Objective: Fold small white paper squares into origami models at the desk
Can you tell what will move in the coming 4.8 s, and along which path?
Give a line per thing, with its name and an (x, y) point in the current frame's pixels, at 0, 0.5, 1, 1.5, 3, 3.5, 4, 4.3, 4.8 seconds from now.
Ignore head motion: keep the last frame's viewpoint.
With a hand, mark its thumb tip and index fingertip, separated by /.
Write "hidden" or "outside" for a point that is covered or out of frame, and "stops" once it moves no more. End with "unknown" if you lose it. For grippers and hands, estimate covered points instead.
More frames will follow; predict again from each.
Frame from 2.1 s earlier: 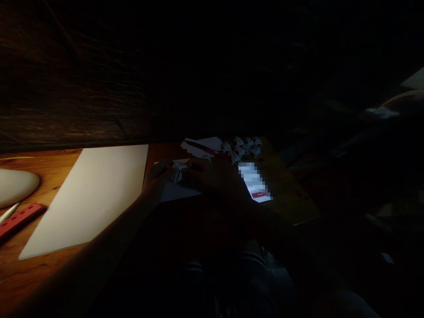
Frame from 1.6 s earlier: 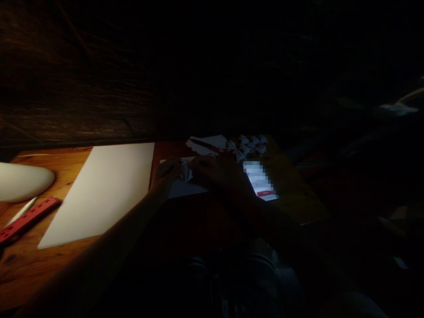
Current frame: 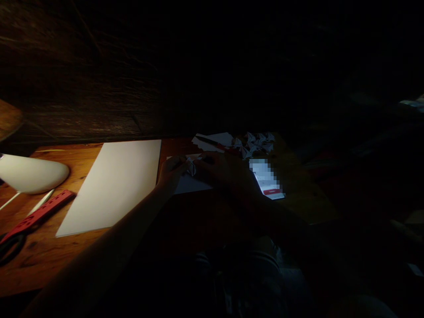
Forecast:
left hand: (191, 163)/(186, 167) (194, 164)/(188, 165) (193, 163)/(189, 167) (192, 162)/(187, 167) (196, 165)/(191, 162) (193, 165)/(187, 158) (195, 162)/(190, 163) (197, 163)/(190, 166) (195, 164)/(184, 169)

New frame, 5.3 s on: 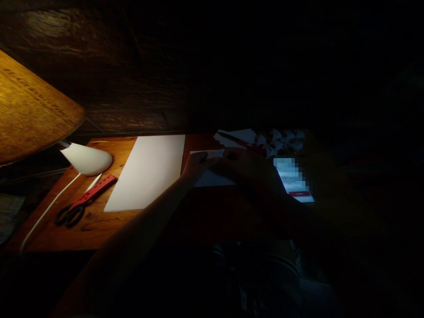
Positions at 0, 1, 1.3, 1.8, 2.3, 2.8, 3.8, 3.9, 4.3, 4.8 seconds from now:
small folded white paper origami model: (215, 155) (214, 154) (215, 155) (215, 152) (215, 153) (217, 156) (214, 160) (214, 160) (218, 147) (217, 151)
left hand: (218, 159)/(210, 165) (217, 158)/(207, 166) (216, 159)/(212, 162) (215, 154)/(210, 159) (213, 152)/(206, 157) (216, 154)/(211, 157) (215, 155)/(208, 157) (215, 153)/(208, 156) (212, 153)/(210, 152) (213, 154)/(210, 156)
right hand: (217, 159)/(224, 162) (217, 158)/(222, 161) (216, 159)/(220, 161) (217, 157)/(224, 160) (217, 159)/(222, 160) (217, 156)/(225, 160) (216, 163)/(220, 163) (216, 164)/(219, 164) (223, 150)/(224, 153) (226, 147)/(227, 157)

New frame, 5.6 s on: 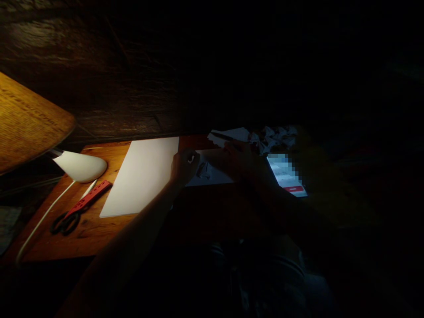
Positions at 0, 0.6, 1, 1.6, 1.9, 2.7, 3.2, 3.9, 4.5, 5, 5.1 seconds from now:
small folded white paper origami model: (204, 170) (208, 169) (207, 166) (205, 161) (206, 162) (212, 162) (207, 159) stops
left hand: (198, 156)/(196, 161) (208, 164)/(204, 168) unknown
right hand: (223, 142)/(225, 152) (222, 144)/(223, 153) (220, 145)/(222, 154) (217, 147)/(219, 156) (216, 150)/(216, 158) (216, 153)/(217, 157) (212, 155)/(211, 154) (214, 159)/(211, 146) (214, 156)/(205, 152) (215, 160)/(204, 159) (218, 159)/(208, 159)

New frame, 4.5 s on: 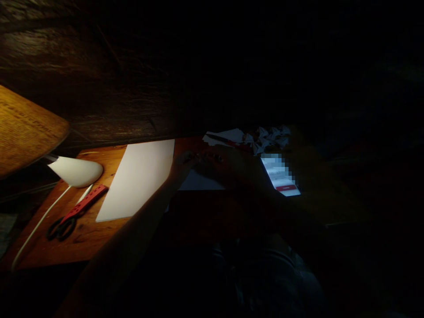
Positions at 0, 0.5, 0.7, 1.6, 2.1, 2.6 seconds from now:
left hand: (200, 158)/(197, 161) (200, 159)/(197, 162) (200, 160)/(198, 163) (199, 167)/(197, 154) stops

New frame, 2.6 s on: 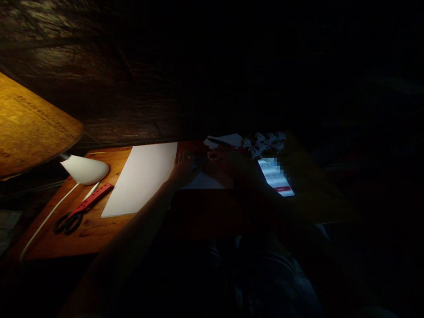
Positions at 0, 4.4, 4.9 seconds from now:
small folded white paper origami model: (200, 164) (288, 158) (288, 158)
right hand: (212, 161)/(208, 157) (226, 150)/(222, 146) (222, 156)/(222, 150)

